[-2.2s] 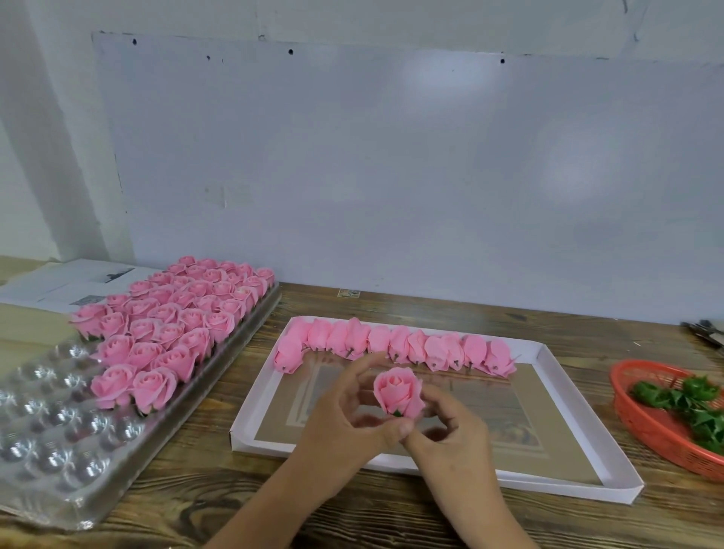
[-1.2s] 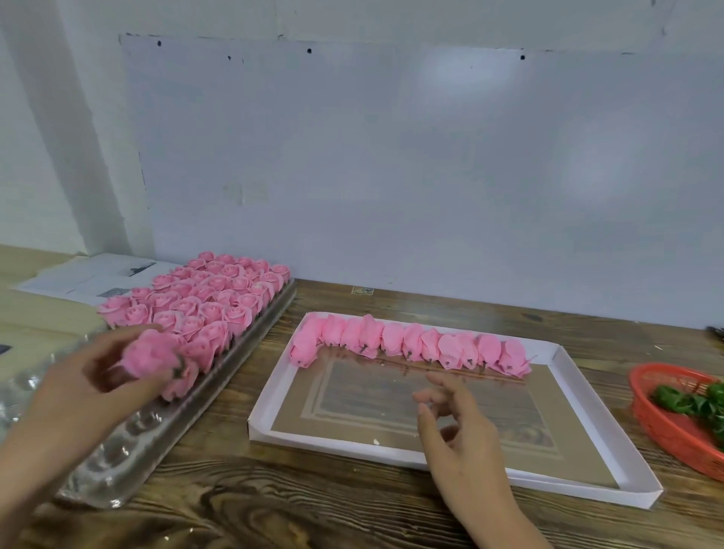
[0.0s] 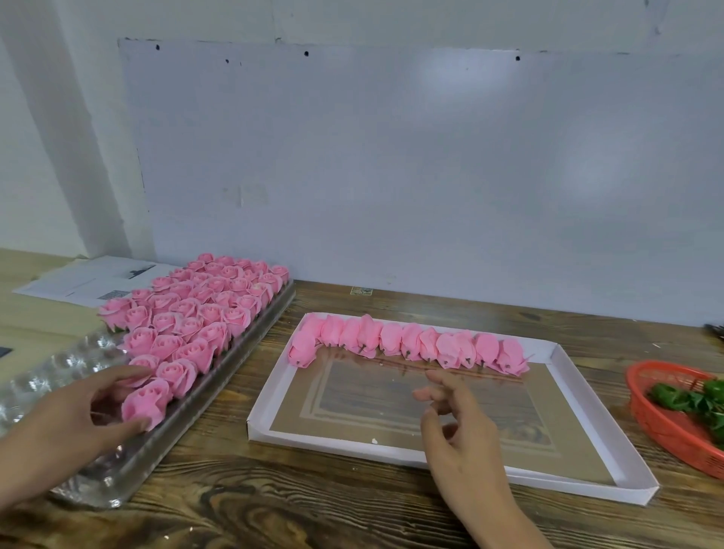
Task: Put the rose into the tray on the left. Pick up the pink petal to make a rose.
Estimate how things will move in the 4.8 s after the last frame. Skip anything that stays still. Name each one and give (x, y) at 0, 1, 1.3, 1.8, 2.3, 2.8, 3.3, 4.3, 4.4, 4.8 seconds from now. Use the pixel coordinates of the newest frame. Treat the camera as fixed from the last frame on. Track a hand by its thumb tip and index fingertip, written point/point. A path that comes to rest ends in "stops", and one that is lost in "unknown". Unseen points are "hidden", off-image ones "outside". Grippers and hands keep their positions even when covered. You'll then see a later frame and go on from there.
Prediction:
pink artificial rose: (510, 357) (510, 357) (510, 357) (510, 357) (510, 357) (510, 357) (509, 353) (437, 367) (436, 372) (416, 369)
left hand: (123, 437)/(132, 384) (131, 442)/(142, 373) (119, 443)/(157, 376) (122, 450)/(147, 368) (305, 395)/(321, 383) (389, 467)/(387, 466) (386, 477)/(384, 474) (454, 392)/(454, 379) (450, 396)/(449, 381) (434, 381)/(439, 370)
right hand: (425, 412)/(422, 378) (425, 412)/(421, 380) (424, 413)/(422, 380) (425, 413)/(421, 379) (430, 410)/(419, 380) (516, 378)/(517, 375) (505, 360)/(512, 374) (450, 376)/(422, 368) (448, 380)/(418, 369) (428, 390)/(406, 361)

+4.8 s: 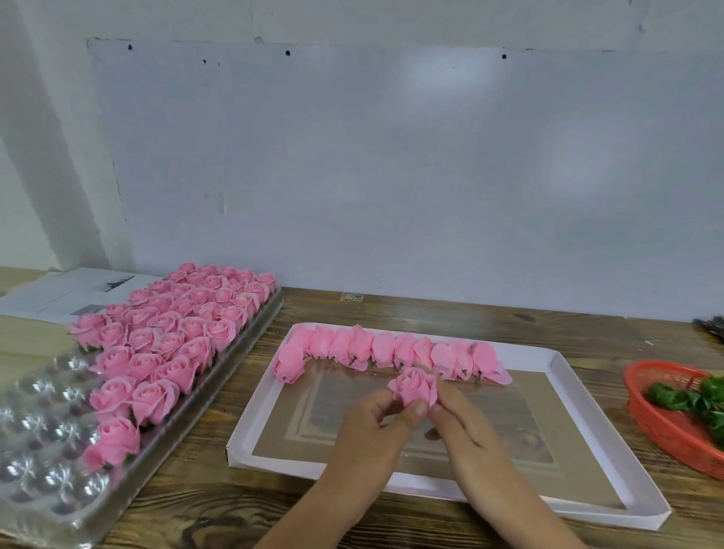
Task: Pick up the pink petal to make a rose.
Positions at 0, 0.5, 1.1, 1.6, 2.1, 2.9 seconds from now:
pink artificial rose: (414, 388) (428, 391) (426, 427) (403, 426) (392, 431) (400, 425)
left hand: (432, 395)/(436, 383) (435, 395)/(441, 395) (458, 437)/(438, 385) (421, 397)/(428, 413) (374, 379)/(371, 422) (385, 387)/(381, 427)
right hand: (425, 403)/(401, 374) (420, 417)/(400, 391) (419, 494)/(395, 474) (395, 438)/(375, 436) (388, 431)/(369, 436) (389, 415)/(377, 419)

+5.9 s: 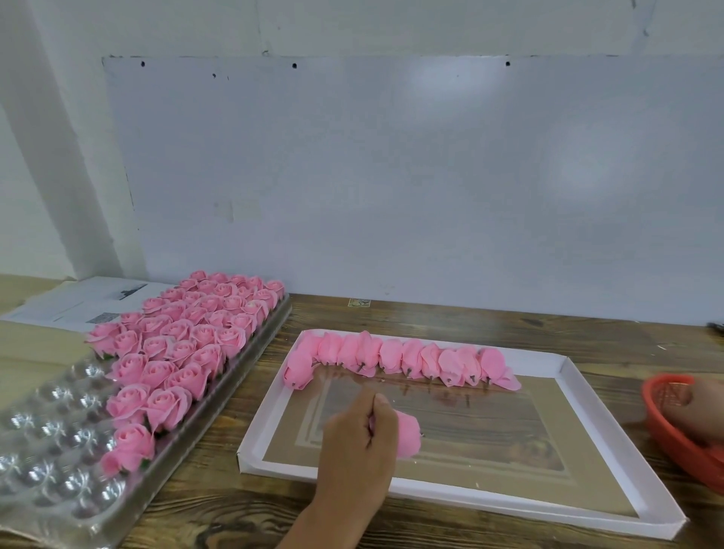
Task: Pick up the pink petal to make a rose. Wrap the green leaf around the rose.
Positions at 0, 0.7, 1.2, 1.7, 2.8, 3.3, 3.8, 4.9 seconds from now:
pink artificial rose: hidden (399, 432) (378, 413) (380, 411) (388, 428) (384, 431) (403, 415) (412, 408)
green leaf calyx: hidden hidden (556, 354) (432, 391) (397, 413) (391, 416) (420, 404) (440, 418)

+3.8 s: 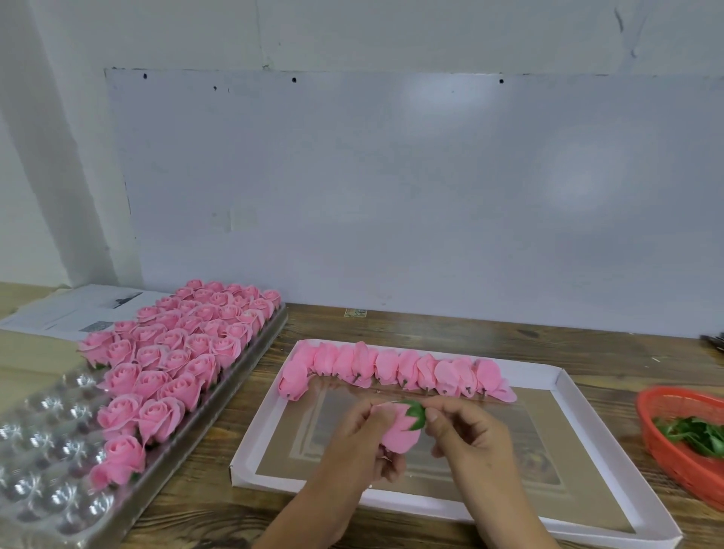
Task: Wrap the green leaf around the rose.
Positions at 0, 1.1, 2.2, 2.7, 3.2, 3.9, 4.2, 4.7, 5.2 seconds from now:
pink artificial rose: (398, 427) (407, 420) (418, 433) (416, 439) (413, 446) (418, 432) (428, 419) (420, 412) (420, 416)
green leaf calyx: (415, 415) (435, 431) hidden hidden hidden hidden hidden hidden hidden
left hand: (398, 410)/(404, 418) (424, 431)/(416, 411) (456, 462)/(433, 396) (453, 454)/(445, 438) (446, 447)/(446, 415) (452, 451)/(444, 412) (444, 456)/(428, 395) (432, 440)/(404, 387) (439, 460)/(412, 388)
right hand: (425, 417)/(417, 412) (403, 449)/(392, 413) (395, 451)/(382, 436) (394, 468)/(381, 444) (381, 456)/(382, 464) (398, 455)/(386, 426) (399, 447)/(402, 412) (400, 438)/(392, 408) (401, 447)/(394, 393)

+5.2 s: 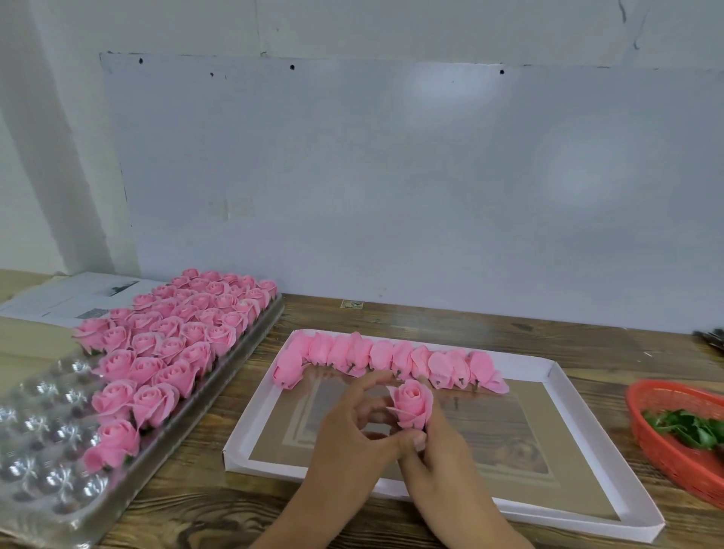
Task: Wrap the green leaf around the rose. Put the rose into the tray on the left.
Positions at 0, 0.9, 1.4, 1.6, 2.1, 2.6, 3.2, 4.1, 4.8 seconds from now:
pink artificial rose: (412, 404) (351, 392) outside (1, 383) (78, 360) (87, 357) (94, 354) (97, 358) hidden
left hand: (429, 447)/(404, 377) (363, 434)/(345, 377) (22, 440)/(7, 369) (30, 416)/(9, 353) (105, 387)/(88, 341) (95, 383)/(90, 341) (92, 378)/(96, 335) (90, 382)/(96, 343) (165, 331)/(178, 311)
right hand: (392, 434)/(386, 382) (398, 456)/(398, 372) (399, 455)/(399, 376) (401, 455)/(398, 376) (400, 457)/(395, 374) (399, 457)/(392, 377) stops

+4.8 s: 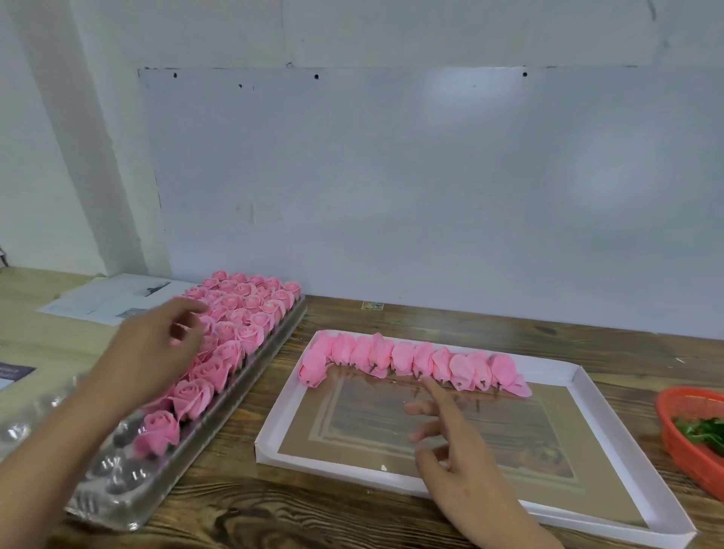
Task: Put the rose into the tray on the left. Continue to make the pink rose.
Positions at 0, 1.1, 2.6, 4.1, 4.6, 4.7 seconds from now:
pink artificial rose: (506, 372) (502, 368) (514, 361) (415, 409) stops
left hand: (202, 329)/(213, 311) (376, 522)/(375, 506) (396, 478)/(393, 468) (427, 415)/(416, 371) (418, 412)/(427, 399) (417, 411)/(427, 398)
right hand: (421, 451)/(411, 377) (500, 372)/(508, 393) (513, 365)/(507, 361) (411, 423)/(422, 390) (418, 422)/(412, 396) (427, 411)/(427, 381)

